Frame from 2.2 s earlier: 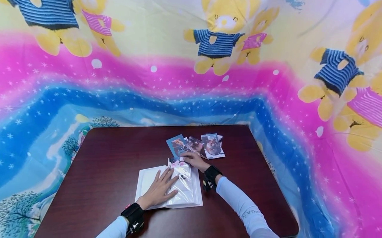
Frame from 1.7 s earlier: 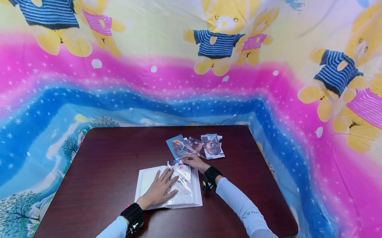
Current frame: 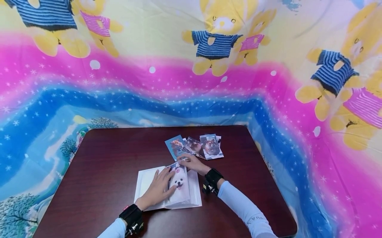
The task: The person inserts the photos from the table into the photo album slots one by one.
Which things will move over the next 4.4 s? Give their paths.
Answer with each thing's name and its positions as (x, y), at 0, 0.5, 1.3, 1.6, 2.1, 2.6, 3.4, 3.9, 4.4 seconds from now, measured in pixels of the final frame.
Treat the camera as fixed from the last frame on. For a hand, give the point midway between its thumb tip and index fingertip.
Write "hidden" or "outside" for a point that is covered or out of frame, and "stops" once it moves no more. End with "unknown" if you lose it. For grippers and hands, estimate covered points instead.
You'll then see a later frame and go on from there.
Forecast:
left hand: (175, 179) (157, 160) (148, 176) (151, 176) (169, 181) (170, 184) (169, 161) (171, 151) (167, 152)
right hand: (179, 161) (167, 171) (185, 178) (184, 178) (189, 161) (185, 155) (179, 158) (176, 159) (173, 157)

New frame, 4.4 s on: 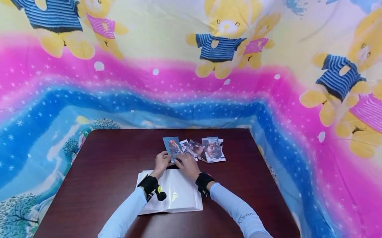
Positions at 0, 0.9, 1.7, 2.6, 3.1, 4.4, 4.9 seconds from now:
blue photo of an orange animal: (174, 150) (170, 166) (181, 151) (179, 151) (181, 154) (181, 158) (180, 161)
left hand: (169, 154) (160, 170) (175, 180) (179, 182) stops
right hand: (175, 159) (179, 162) (193, 151) (188, 151) (191, 153) (191, 155) (185, 149)

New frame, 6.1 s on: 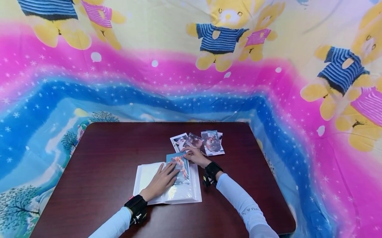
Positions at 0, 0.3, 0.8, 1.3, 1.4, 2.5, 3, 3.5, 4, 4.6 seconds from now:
blue photo of an orange animal: (178, 169) (178, 170) (178, 173) (177, 178) (177, 179) (173, 176) hidden hidden hidden hidden
left hand: (178, 175) (178, 175) (178, 175) (178, 175) (177, 175) (172, 163) (150, 157) (147, 166) (165, 170) (175, 179)
right hand: (183, 154) (183, 155) (183, 156) (183, 159) (183, 159) (176, 156) (165, 169) (183, 169) (196, 154) (194, 153)

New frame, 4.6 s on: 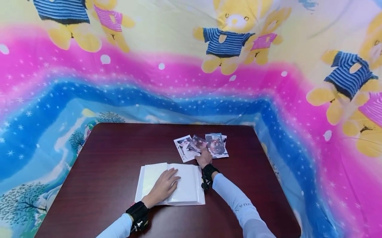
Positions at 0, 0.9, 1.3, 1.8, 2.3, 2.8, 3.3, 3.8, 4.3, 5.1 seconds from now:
white-bordered puppy photo: (186, 148) (183, 151) (181, 151) (180, 156) (178, 163) (178, 164) (181, 168) (185, 167) (191, 152) (188, 145)
left hand: (179, 180) (178, 177) (176, 172) (169, 163) (167, 163) (166, 164) (170, 167) (172, 168) (180, 176) (180, 177)
right hand: (198, 155) (194, 155) (193, 155) (192, 161) (190, 170) (188, 172) (190, 165) (194, 159) (202, 146) (199, 143)

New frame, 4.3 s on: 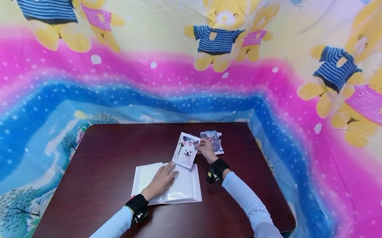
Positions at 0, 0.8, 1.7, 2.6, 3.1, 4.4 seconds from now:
white-bordered puppy photo: (186, 150) (182, 144) (181, 150) (180, 152) (179, 153) (176, 168)
right hand: (196, 144) (193, 141) (191, 142) (189, 143) (186, 141) (180, 153)

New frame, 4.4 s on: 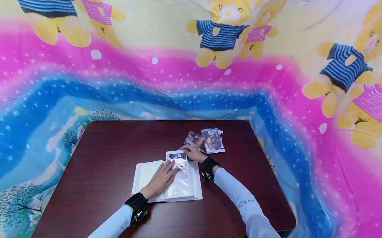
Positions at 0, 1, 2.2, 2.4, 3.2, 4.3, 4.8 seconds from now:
white-bordered puppy photo: (177, 165) (178, 171) (177, 176) (173, 173) hidden hidden hidden
left hand: (177, 172) (177, 171) (175, 166) (170, 156) (147, 163) (177, 176) (177, 176)
right hand: (181, 150) (182, 155) (179, 155) (177, 153) (172, 172) (220, 147) (220, 148)

